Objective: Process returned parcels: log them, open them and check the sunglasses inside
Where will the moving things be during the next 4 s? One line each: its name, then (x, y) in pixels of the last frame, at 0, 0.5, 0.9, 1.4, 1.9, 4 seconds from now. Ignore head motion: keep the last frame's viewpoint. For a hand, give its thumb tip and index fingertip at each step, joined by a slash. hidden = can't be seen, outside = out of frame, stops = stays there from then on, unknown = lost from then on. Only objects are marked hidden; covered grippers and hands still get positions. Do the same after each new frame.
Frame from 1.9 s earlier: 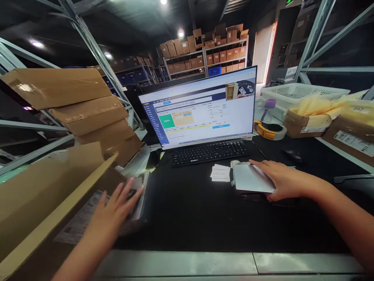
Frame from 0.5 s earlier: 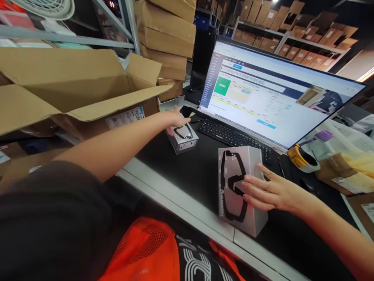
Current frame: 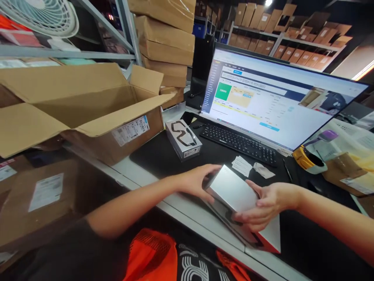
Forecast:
silver printed box sleeve: (243, 207) (248, 199) (242, 191) (235, 190) (232, 190) (194, 167)
left hand: (216, 208)/(223, 163) (221, 208)/(229, 168) (216, 203)/(220, 164) (208, 196)/(213, 165) (206, 193)/(211, 163) (185, 175)/(189, 130)
right hand: (251, 187)/(243, 223) (277, 214)/(265, 206) (261, 197)/(255, 196) (269, 198)/(272, 207) (280, 200)/(282, 209) (300, 223)/(304, 182)

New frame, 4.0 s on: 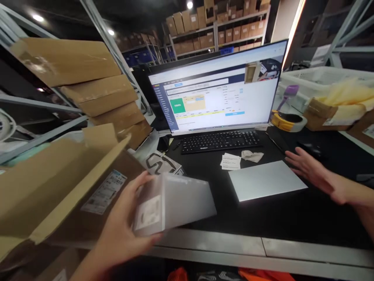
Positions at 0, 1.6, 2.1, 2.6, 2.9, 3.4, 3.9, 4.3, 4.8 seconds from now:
silver printed box sleeve: (172, 203) (194, 162) stops
silver inner box tray: (267, 180) (241, 225) (237, 229) (233, 222) (230, 209) (226, 206) (220, 206) (221, 206) (224, 210)
grey drawstring pouch: hidden (251, 175) (290, 156) (286, 153) stops
black zip glasses case: hidden (236, 176) (236, 176) (236, 176) (236, 176) (236, 176) (236, 176) (236, 176) (255, 177)
white instruction cards: (231, 162) (231, 162) (231, 162) (229, 160) (228, 161) (240, 157) (231, 203) (247, 200) (226, 212)
left hand: (161, 221)/(145, 174) (200, 226)/(207, 235) (199, 238)/(202, 249) (198, 232)/(204, 241) (196, 224)/(202, 227) (198, 218)/(201, 216) (197, 217)/(203, 215) (198, 217)/(203, 216) (206, 228)/(204, 226)
right hand: (301, 197)/(288, 152) (278, 185)/(262, 175) (297, 156)/(294, 144) (232, 164)/(228, 155) (233, 172)/(228, 155) (238, 152)/(241, 148) (250, 205)/(237, 207) (254, 196)/(249, 205) (272, 190)/(258, 161)

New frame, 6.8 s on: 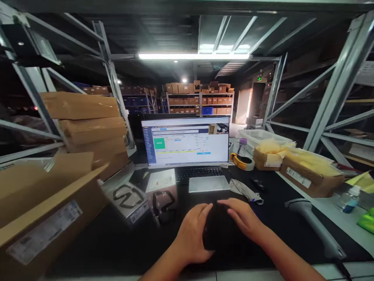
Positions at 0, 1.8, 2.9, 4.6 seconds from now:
black zip glasses case: (220, 227) (200, 205) (201, 214) (225, 238)
white protective wrapper: hidden (204, 198) (214, 190) (207, 216)
right hand: (227, 209)/(219, 201) (218, 216)/(210, 205) (214, 191)/(211, 178) (213, 200)/(211, 200)

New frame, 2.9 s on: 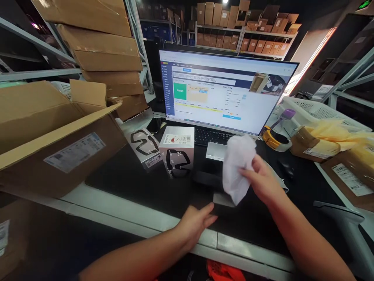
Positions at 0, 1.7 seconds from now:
black zip glasses case: (215, 185) (237, 216)
white protective wrapper: (238, 167) (221, 190)
left hand: (216, 202)/(211, 208) (209, 188)/(199, 173)
right hand: (239, 169)/(238, 152) (231, 175)/(228, 173)

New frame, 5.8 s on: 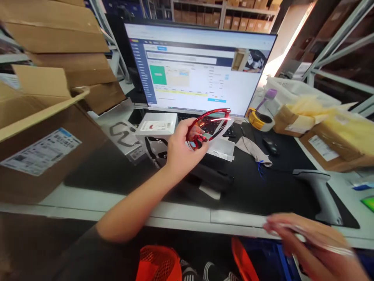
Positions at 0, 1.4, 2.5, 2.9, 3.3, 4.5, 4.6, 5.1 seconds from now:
white protective wrapper: (310, 239) (246, 133) hidden hidden hidden hidden hidden hidden
red sunglasses: (209, 128) (212, 122) (206, 103) (215, 114) (211, 123) (211, 116) (209, 117) (209, 118)
light grey cleaning cloth: hidden hidden (221, 131) hidden hidden (220, 135) (223, 135) (241, 123)
left hand: (204, 141)/(199, 122) (201, 131)/(198, 114) (195, 119)/(186, 109) (199, 125)/(194, 111) (196, 129)/(198, 112) (198, 126)/(200, 113) (199, 126)/(201, 113) (199, 128)/(205, 112)
right hand: (273, 228)/(262, 224) (236, 129)/(247, 134) (249, 136)/(245, 134) (225, 118)/(222, 127) (268, 119)/(273, 106) (219, 129)/(220, 126) (221, 126)/(223, 123) (260, 105)/(253, 111)

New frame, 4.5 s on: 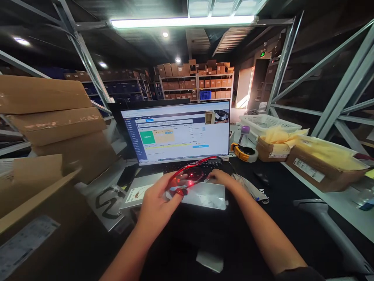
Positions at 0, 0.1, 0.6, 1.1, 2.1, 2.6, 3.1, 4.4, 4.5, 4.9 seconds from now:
red sunglasses: (193, 174) (191, 176) (189, 179) (190, 173) (205, 173) (198, 177) (200, 188) (200, 199) stops
light grey cleaning cloth: (212, 180) (214, 179) (223, 170) (194, 196) (207, 193) (206, 187) (262, 167) (217, 197) (221, 198) (217, 202)
left hand: (182, 187)/(182, 173) (183, 188)/(184, 173) (182, 190)/(185, 175) (188, 185)/(187, 164) (201, 195)/(200, 169) (197, 193)/(195, 166) (187, 202)/(201, 172) (194, 199)/(198, 181) (196, 198)/(199, 182) (199, 201)/(206, 190)
right hand: (208, 174)/(209, 170) (209, 171)/(211, 166) (232, 153)/(230, 157) (197, 209)/(188, 212) (202, 187)/(224, 192) (197, 188)/(217, 199) (262, 143)/(268, 143) (222, 201)/(225, 204) (222, 201)/(229, 203) (216, 209)/(228, 207)

